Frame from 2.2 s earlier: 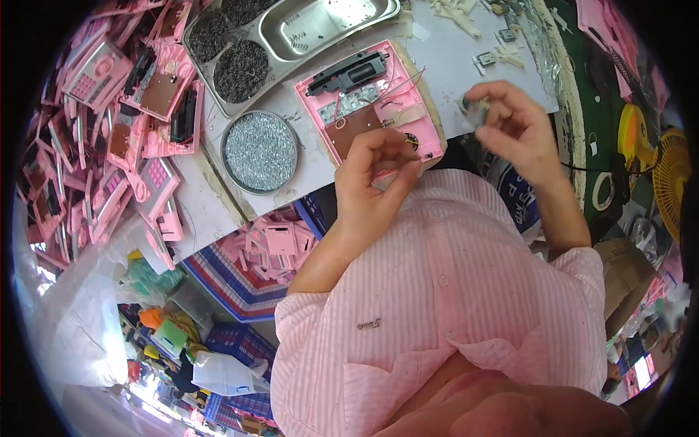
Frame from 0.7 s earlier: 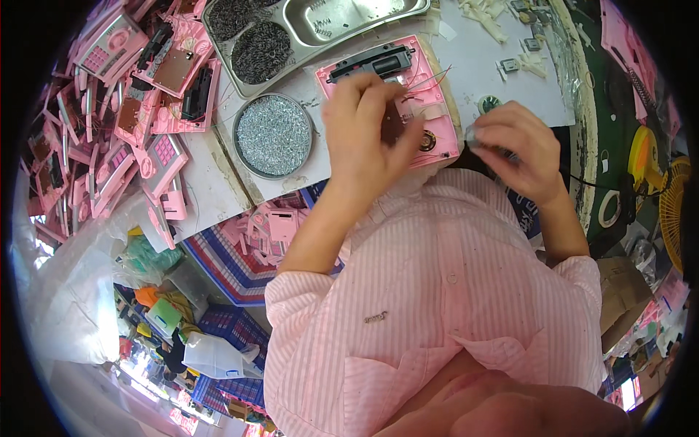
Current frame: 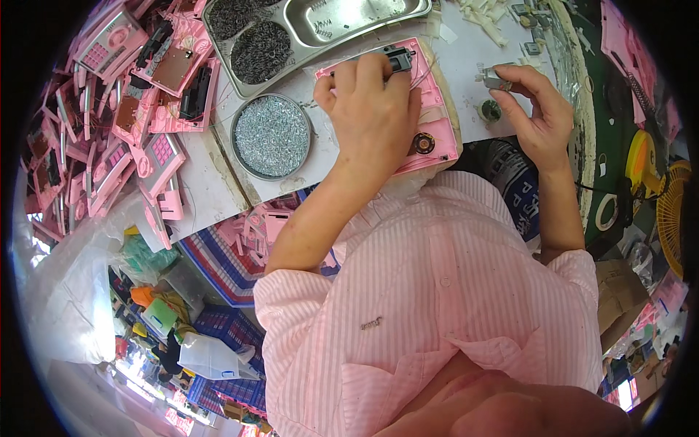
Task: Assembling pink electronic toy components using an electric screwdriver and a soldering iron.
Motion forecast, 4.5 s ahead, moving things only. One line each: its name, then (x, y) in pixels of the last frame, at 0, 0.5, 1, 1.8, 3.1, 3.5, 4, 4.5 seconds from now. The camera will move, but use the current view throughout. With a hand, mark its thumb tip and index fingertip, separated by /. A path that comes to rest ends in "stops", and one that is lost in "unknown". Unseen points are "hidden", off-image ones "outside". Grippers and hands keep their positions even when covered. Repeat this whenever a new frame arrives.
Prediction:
small silver motor: (496, 80) (474, 74) (423, 84) stops
black soldering iron: (615, 90) (615, 90) (615, 90) (615, 90) (615, 90) (615, 90) (615, 90) (551, 136)
left hand: (413, 91)/(404, 82) (397, 122)/(399, 115) (389, 134)/(393, 129) (372, 76)/(372, 68) (410, 104)/(418, 95) (406, 94)/(407, 82) (418, 94)/(413, 89) (419, 95)/(413, 88)
right hand: (495, 92)/(500, 68) (479, 85)/(477, 63) (432, 92)/(427, 73) (424, 92)/(412, 68) (431, 110)/(423, 99) (581, 95)/(581, 84) (665, 156)/(661, 155) (548, 147)/(558, 127)

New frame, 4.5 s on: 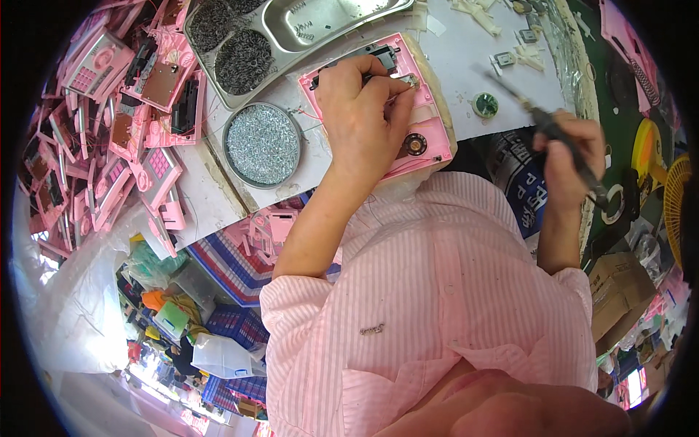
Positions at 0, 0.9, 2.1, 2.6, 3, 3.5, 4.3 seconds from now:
black soldering iron: (552, 131) (495, 140) (507, 131) (499, 126) (488, 127) (502, 126) (502, 127)
right hand: (548, 144)/(559, 121) (486, 146)/(495, 127) (501, 137)/(510, 118) (487, 133)/(496, 111) (479, 134)/(486, 115) (492, 131)/(501, 111) (495, 131)/(501, 112)

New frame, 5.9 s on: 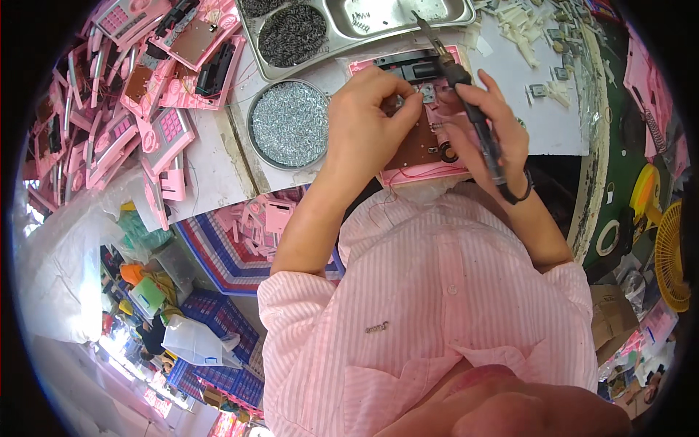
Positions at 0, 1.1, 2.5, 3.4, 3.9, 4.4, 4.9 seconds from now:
black soldering iron: (467, 96) (500, 130) (496, 126) (495, 125) (530, 141) (530, 139) (558, 147)
left hand: (416, 96)/(408, 95) (407, 92)/(399, 94) (408, 87)/(399, 89) (411, 91)/(401, 89) (409, 89)/(401, 88) (408, 89)/(399, 87) (449, 139)/(452, 129)
right hand: (446, 124)/(453, 90) (489, 142)/(491, 122) (487, 135)/(485, 119) (487, 132)/(485, 117) (522, 148)/(524, 131) (523, 146)/(525, 128) (552, 155)/(557, 136)

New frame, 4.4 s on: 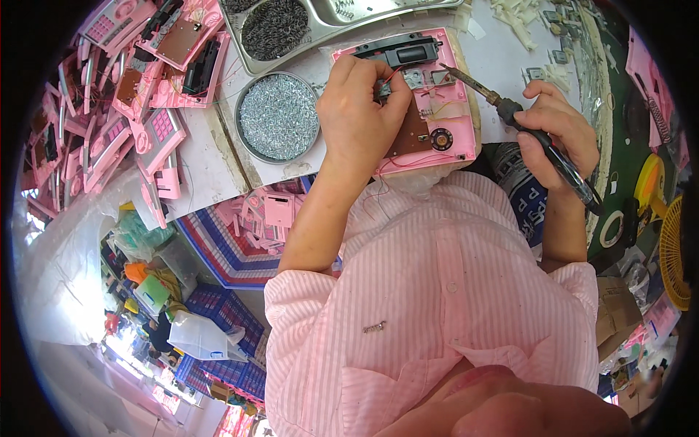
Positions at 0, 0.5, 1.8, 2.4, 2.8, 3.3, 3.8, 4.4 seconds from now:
black soldering iron: (526, 125) (558, 133) (531, 169) (528, 167) (523, 167) (546, 174) (524, 174) (526, 171)
left hand: (396, 76)/(386, 73) (441, 126)/(444, 115) (441, 130)/(445, 121) (440, 129)/(445, 122) (440, 130)/(447, 123) (438, 133)/(448, 126) (433, 141)/(448, 128) (436, 143)/(448, 129)
right hand: (519, 132)/(520, 112) (551, 141)/(556, 121) (525, 180)/(526, 166) (522, 179)/(522, 163) (519, 177)/(518, 162) (542, 183)/(544, 165) (522, 186)/(522, 169) (527, 181)/(527, 161)

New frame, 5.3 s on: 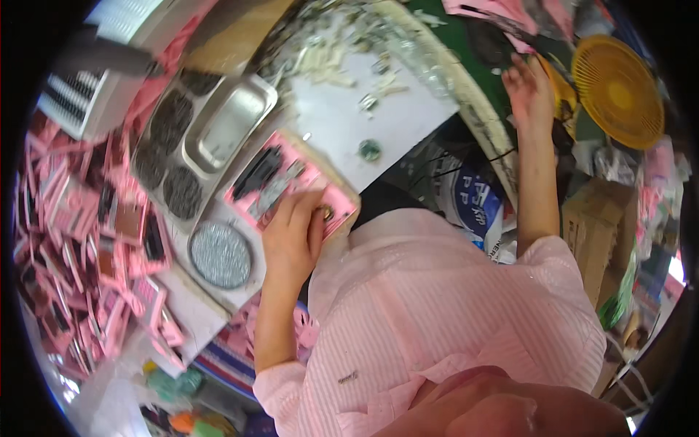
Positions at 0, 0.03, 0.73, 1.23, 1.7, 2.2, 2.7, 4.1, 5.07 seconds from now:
small silver motor: (296, 169) (296, 169) (296, 169) (293, 170) (291, 173) (282, 181) (266, 189) (266, 189) hidden
pink plastic back cover: hidden hidden hidden hidden hidden hidden hidden outside (279, 207)
left hand: (317, 213)/(315, 194) (315, 214)/(312, 194) (310, 182)/(310, 162) (295, 188)/(295, 171) (295, 184)/(299, 169) (298, 185)/(301, 168) (287, 210)/(284, 185) (313, 236)/(286, 170) (297, 231)/(248, 218)
right hand: (530, 60)/(522, 52) (525, 69)/(513, 60) (342, 210)/(331, 191) (311, 157)/(316, 149) (312, 156)/(322, 142) (316, 151)/(324, 143) (315, 168)/(312, 147) outside (330, 185)/(301, 163)

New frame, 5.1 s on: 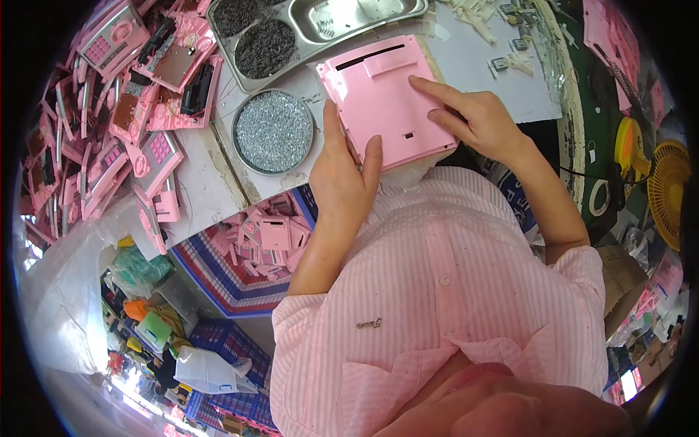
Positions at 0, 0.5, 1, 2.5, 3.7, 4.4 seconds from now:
grey electric screwdriver: hidden hidden hidden (577, 166) (593, 115) (555, 61)
left hand: (378, 141)/(330, 105) (288, 128)/(281, 118) (332, 131)/(324, 134) (262, 113)/(257, 128) (422, 125)/(420, 114) (395, 115)/(397, 102)
right hand: (434, 113)/(416, 78) (462, 26)/outside unknown

